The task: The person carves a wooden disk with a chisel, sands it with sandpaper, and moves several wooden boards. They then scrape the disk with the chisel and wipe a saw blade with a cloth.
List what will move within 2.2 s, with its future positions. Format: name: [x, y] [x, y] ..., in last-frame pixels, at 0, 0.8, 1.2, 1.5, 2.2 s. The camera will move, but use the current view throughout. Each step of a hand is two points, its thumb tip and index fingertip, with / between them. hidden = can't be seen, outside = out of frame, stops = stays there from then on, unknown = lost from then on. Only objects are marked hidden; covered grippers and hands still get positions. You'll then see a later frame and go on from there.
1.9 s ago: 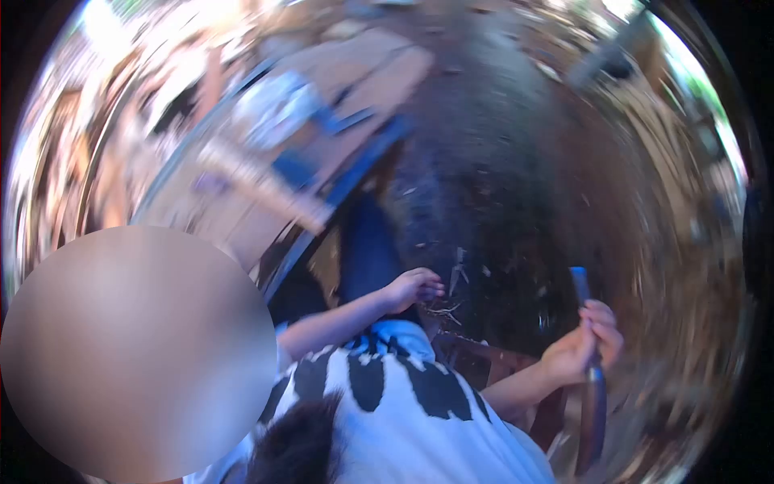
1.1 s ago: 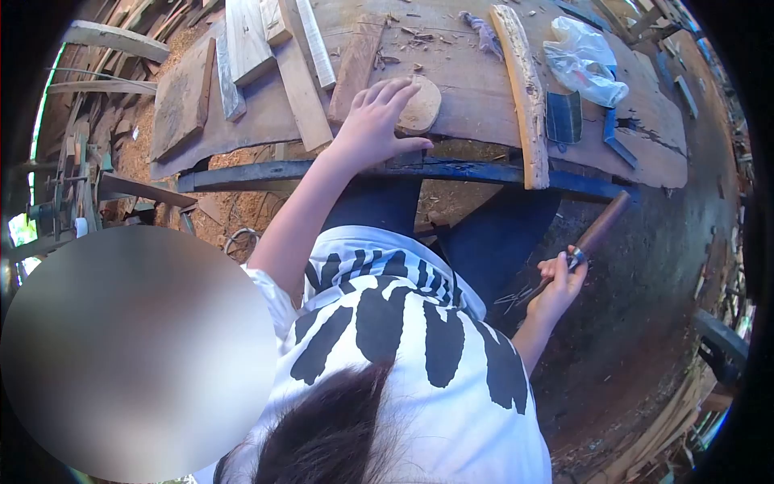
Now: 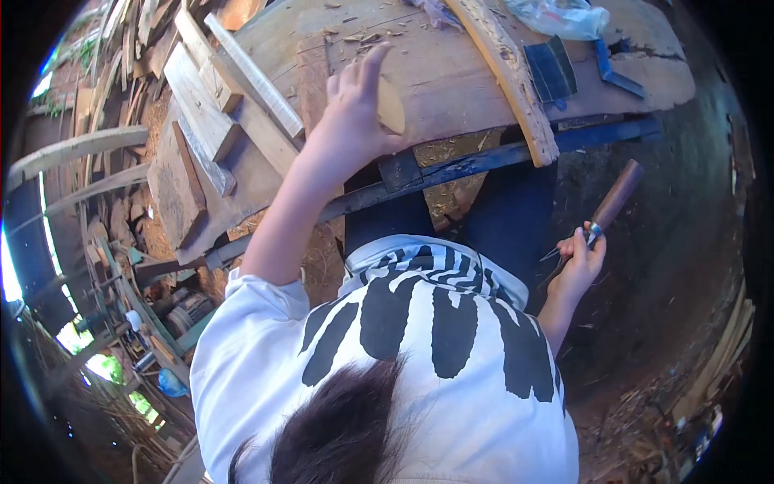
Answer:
chisel with dark wooden handle: [594, 231] [597, 237] [587, 222] [577, 214] [572, 212]
left hand: [396, 138]/[387, 49] [401, 148]/[364, 82] [393, 158]/[371, 101] [394, 157]/[387, 120] [393, 155]/[377, 132]
right hand: [579, 228]/[587, 221] [584, 234]/[590, 227] [573, 221]/[581, 212] [562, 213]/[571, 204] [557, 212]/[565, 202]

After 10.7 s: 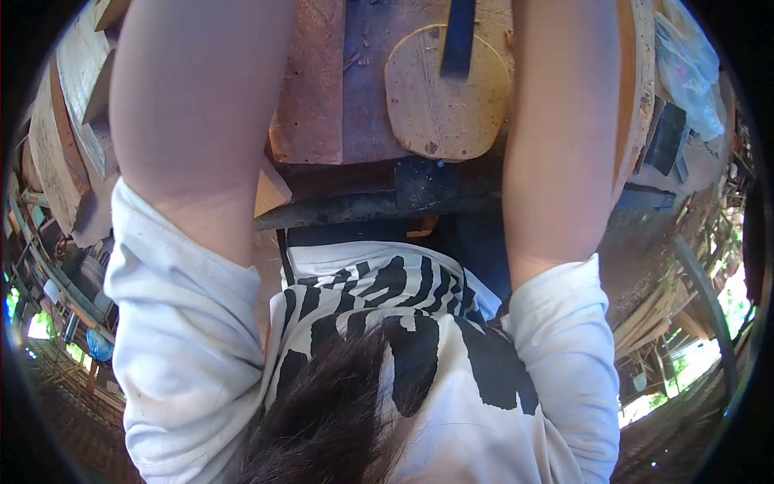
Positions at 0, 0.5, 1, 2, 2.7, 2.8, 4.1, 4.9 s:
chisel with dark wooden handle: hidden hidden hidden outside outside [511, 13] outside outside

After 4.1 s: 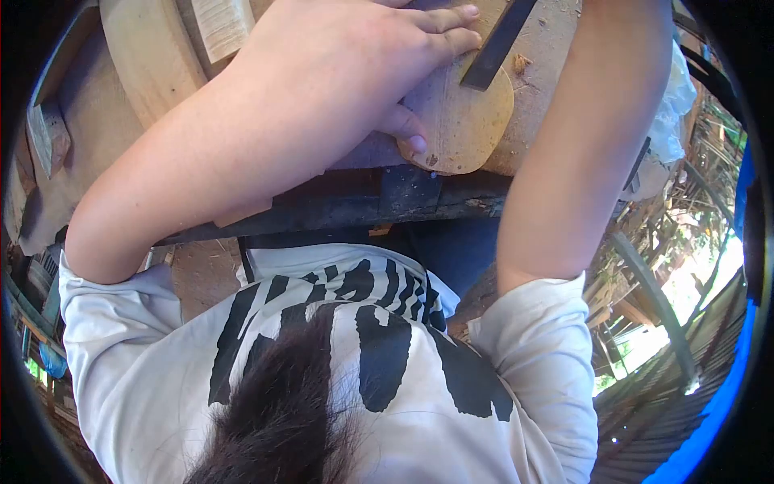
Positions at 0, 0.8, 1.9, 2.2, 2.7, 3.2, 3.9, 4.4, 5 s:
chisel with dark wooden handle: [508, 27] [524, 31] [660, 208] [608, 283] [584, 288] [587, 286] [698, 143] [709, 166] [738, 236]
round wooden disk: [456, 109] [456, 109] [455, 117] [481, 151] [448, 133] [463, 111] [457, 111] stops
long curved wooden stick with rough edge: [610, 138] [610, 138] [610, 138] [610, 138] [610, 138] [610, 138] [610, 138] [637, 101] [605, 135]
left hand: [410, 110]/[465, 27] [414, 122]/[468, 25] [402, 138]/[472, 43] [464, 148]/[479, 76] [439, 102]/[433, 36] [472, 73]/[477, 37] unknown

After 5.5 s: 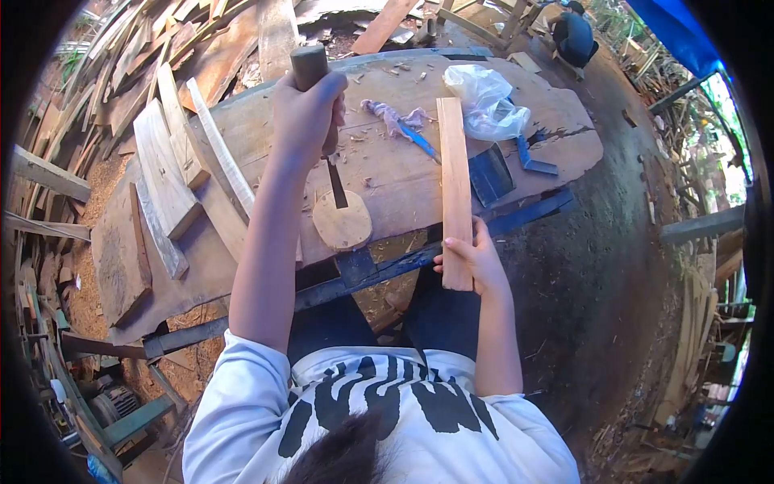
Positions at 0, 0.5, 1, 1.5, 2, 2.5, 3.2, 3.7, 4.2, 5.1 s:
chisel with dark wooden handle: [327, 143] [338, 140] [329, 127] [327, 142] [327, 153] [327, 142] [325, 147] [323, 150] [305, 146] [304, 136]
long curved wooden stick with rough edge: [456, 191] [455, 193] [510, 134] [543, 92] [545, 83] [507, 59] [566, 62] [543, 46] [542, 109] [507, 113]
left hand: [344, 79]/[336, 87] [361, 77]/[353, 88] [346, 69]/[341, 81] [341, 70]/[336, 78] [345, 84]/[339, 89] [345, 84]/[339, 88] [346, 85]/[338, 86] [339, 76]/[333, 74] [299, 70]/[301, 78] [296, 70]/[299, 74]
right hand: [448, 239]/[462, 217] [449, 238]/[459, 217] [489, 223]/[514, 176] [531, 142]/[534, 60] [558, 157]/[541, 59] [580, 174]/[554, 62] [622, 166]/[590, 51] [613, 118]/[535, 19] [601, 190]/[581, 131] [535, 83]/[538, 73]

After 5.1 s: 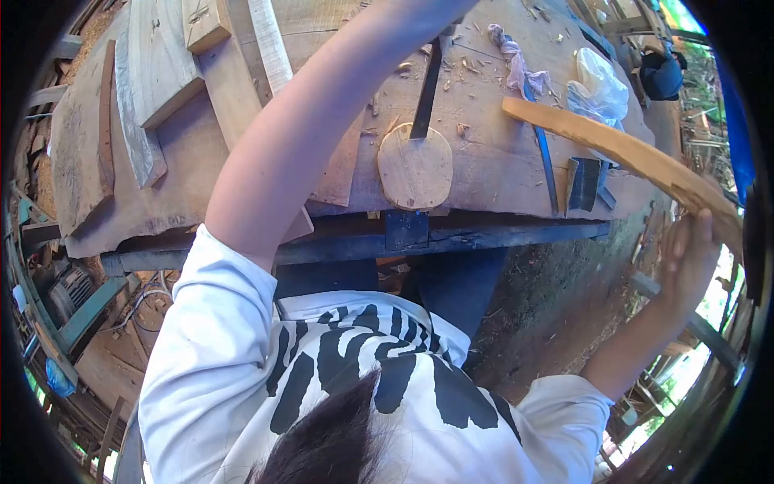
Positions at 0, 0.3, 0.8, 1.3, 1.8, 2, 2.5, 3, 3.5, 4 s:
chisel with dark wooden handle: [439, 42] [421, 33] [420, 38] [429, 22] [435, 30] [421, 44] [424, 47] [430, 47] [429, 42] [436, 24]
long curved wooden stick with rough edge: [629, 151] [636, 115] [603, 51] [655, 59] hidden hidden hidden hidden hidden hidden
right hand: [703, 215]/[697, 182] [701, 117]/[704, 88] [626, 28]/[615, 7] unknown

